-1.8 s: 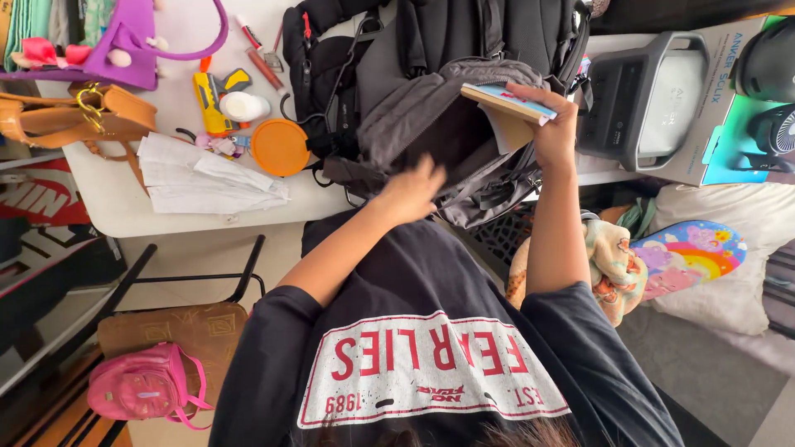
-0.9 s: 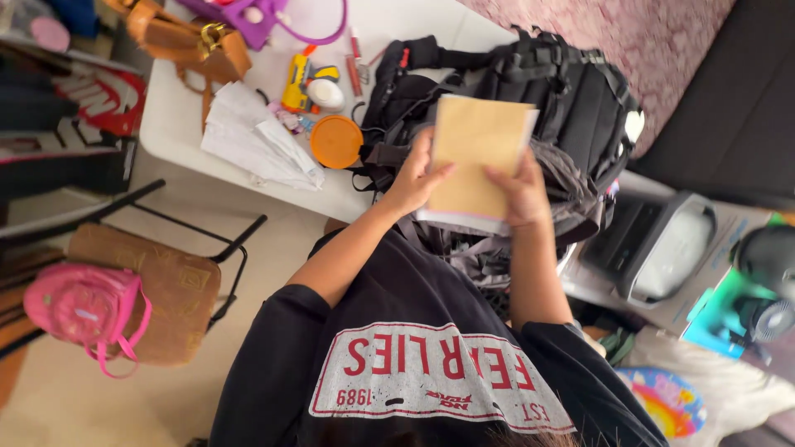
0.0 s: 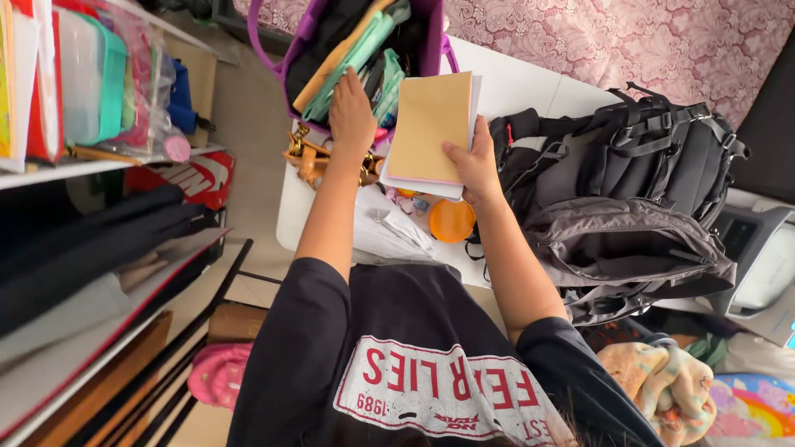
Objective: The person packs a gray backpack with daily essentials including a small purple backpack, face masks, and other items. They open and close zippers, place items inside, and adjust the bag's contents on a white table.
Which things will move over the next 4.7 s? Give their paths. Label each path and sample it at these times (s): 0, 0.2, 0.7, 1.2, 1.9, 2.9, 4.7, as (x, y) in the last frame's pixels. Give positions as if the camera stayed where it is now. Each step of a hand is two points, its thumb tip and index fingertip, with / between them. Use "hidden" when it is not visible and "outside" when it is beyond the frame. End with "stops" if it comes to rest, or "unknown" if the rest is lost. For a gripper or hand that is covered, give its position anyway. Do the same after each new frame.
tan-covered stack of notebooks: (431, 132) (428, 126) (407, 76) (396, 81) (381, 89) stops
gray fabric sling bag: (627, 248) (627, 248) (627, 248) (627, 248) (637, 242) (605, 266) (560, 196)
left hand: (362, 105)/(354, 73) (367, 122)/(359, 92) (392, 140)/(385, 96) (386, 217)/(381, 150) (385, 181)/(385, 134) (569, 322)/(577, 307) (537, 280)/(543, 273)
right hand: (446, 145)/(456, 116) (440, 135)/(451, 107) (420, 80)/(428, 62) (375, 118)/(407, 83) (530, 216)/(542, 204) (579, 336)/(598, 339) (549, 262)/(544, 247)

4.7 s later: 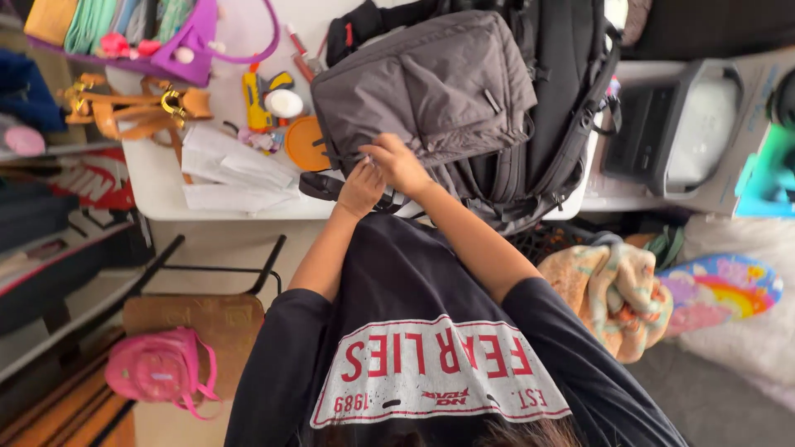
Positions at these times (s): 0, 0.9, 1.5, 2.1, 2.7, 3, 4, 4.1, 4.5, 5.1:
gray fabric sling bag: (422, 93) (435, 118) (430, 125) (445, 106) (447, 114) (477, 104) (442, 114) (436, 101) (480, 82) (631, 236)
left hand: (381, 185)/(383, 175) (331, 189)/(367, 166) (366, 185)/(361, 180) (483, 128)/(495, 116) (488, 138)/(490, 135) (488, 136)/(490, 139) (380, 158)/(384, 154) (389, 176)/(381, 147) (434, 123)/(429, 88) (510, 228)/(532, 205)
right hand: (380, 162)/(367, 147) (374, 203)/(378, 177) (439, 137)/(449, 137) (508, 123)/(531, 99) (499, 107)/(511, 123) (531, 94)/(537, 111) (469, 149)/(504, 154) (456, 145)/(493, 148) (431, 181)/(516, 147) (615, 258)/(642, 235)

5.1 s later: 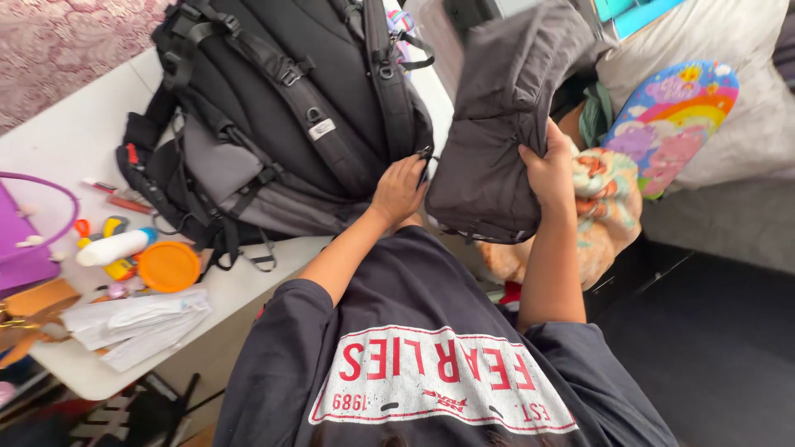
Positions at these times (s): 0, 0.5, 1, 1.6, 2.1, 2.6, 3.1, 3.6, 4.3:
gray fabric sling bag: (503, 124) (550, 46) (556, 42) (525, 31) outside outside stops
black backpack with bungee cords: (292, 99) (292, 99) (292, 99) (292, 99) (292, 99) (292, 99) (292, 99) outside outside
gray backpack: (255, 192) (255, 192) (255, 192) (255, 192) (255, 192) (255, 192) (255, 192) (355, 113) (398, 14)
left hand: (428, 187)/(425, 156) (422, 167)/(443, 139) (443, 144)/(432, 120) (468, 92)/(462, 74) (507, 22)/(492, 9) (488, 71)/(490, 45) (446, 159)/(442, 136) (448, 45)/(446, 50) outside
right hand: (519, 149)/(522, 113) (556, 93)/(557, 60) (536, 105)/(529, 72) (554, 77)/(565, 20) (526, 25)/outside (546, 9)/outside (455, 97)/(441, 66) (469, 61)/(487, 1) outside

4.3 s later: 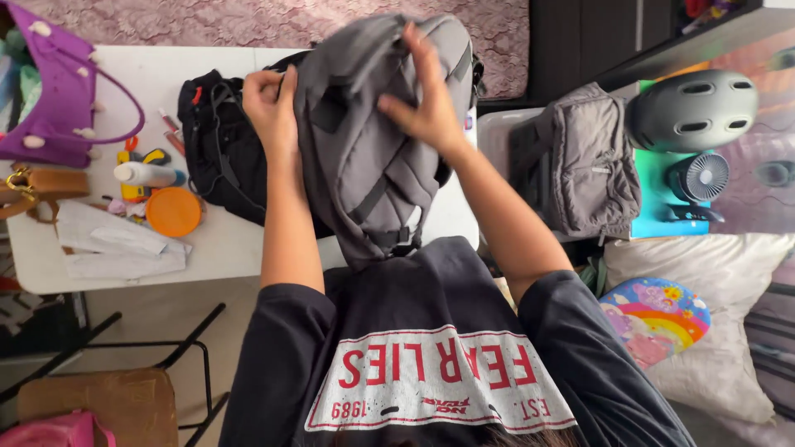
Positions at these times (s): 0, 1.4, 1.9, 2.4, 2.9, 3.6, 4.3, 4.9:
black backpack with bungee cords: (296, 87) (348, 92) (355, 104) (351, 119) (325, 139) (312, 133) (279, 116) (363, 100)
gray backpack: (379, 137) (464, 138) (481, 115) stops
left hand: (291, 67)/(279, 76) (410, 119)/(396, 103) (415, 159)/(410, 140) (272, 125)/(279, 131) (322, 173)/(291, 150) (309, 169)/(302, 174) (373, 164)/(365, 166) (395, 169)/(386, 136)
right hand: (382, 109)/(408, 37) (472, 173)/(517, 153) (440, 142)/(436, 128) (387, 143)/(393, 109) (327, 190)/(315, 182) (285, 155)/(298, 151) outside (528, 49)/(503, 10)

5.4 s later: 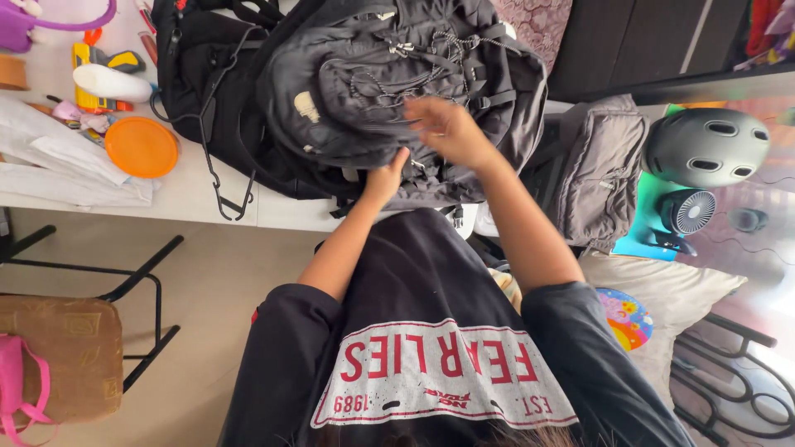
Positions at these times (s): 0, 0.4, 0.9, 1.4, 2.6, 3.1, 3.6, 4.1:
gray fabric sling bag: (600, 171) (600, 171) (600, 171) (600, 171) (600, 171) (600, 171) (600, 171) (747, 199)
black backpack with bungee cords: (379, 84) (376, 78) (376, 82) (366, 89) (402, 81) (408, 91) (368, 97) (324, 116)
left hand: (407, 150)/(399, 141) (394, 157)/(388, 152) (386, 163)/(380, 162) (379, 164)/(379, 154) (362, 179)/(374, 129) (432, 198)/(430, 198) (477, 163)/(477, 142) (513, 191)/(489, 167)
right hand: (420, 138)/(405, 99) (407, 159)/(412, 153) (387, 159)/(393, 153) (390, 158)/(398, 155) (444, 158)/(437, 158) (457, 137)/(459, 129) (516, 159)/(517, 148) (556, 213)/(601, 208)

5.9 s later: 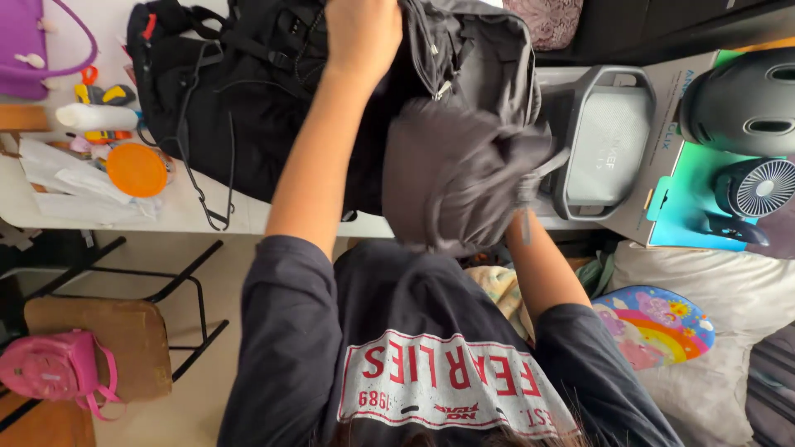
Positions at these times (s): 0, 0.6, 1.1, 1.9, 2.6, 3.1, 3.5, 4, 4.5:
gray fabric sling bag: (460, 178) (406, 190) (388, 170) (359, 139) (342, 159) hidden hidden hidden hidden
black backpack with bungee cords: hidden (336, 52) (303, 71) (285, 67) (289, 83) (315, 70) (346, 71) (344, 87) (369, 75)
right hand: (473, 181)/(472, 135) (397, 159)/(420, 126) (335, 130)/(342, 105) (386, 172)/(412, 148) (365, 143)/(380, 121) (434, 115)/(473, 85) (487, 76)/(484, 46) (495, 102)/(506, 101) (519, 121)/(516, 116)

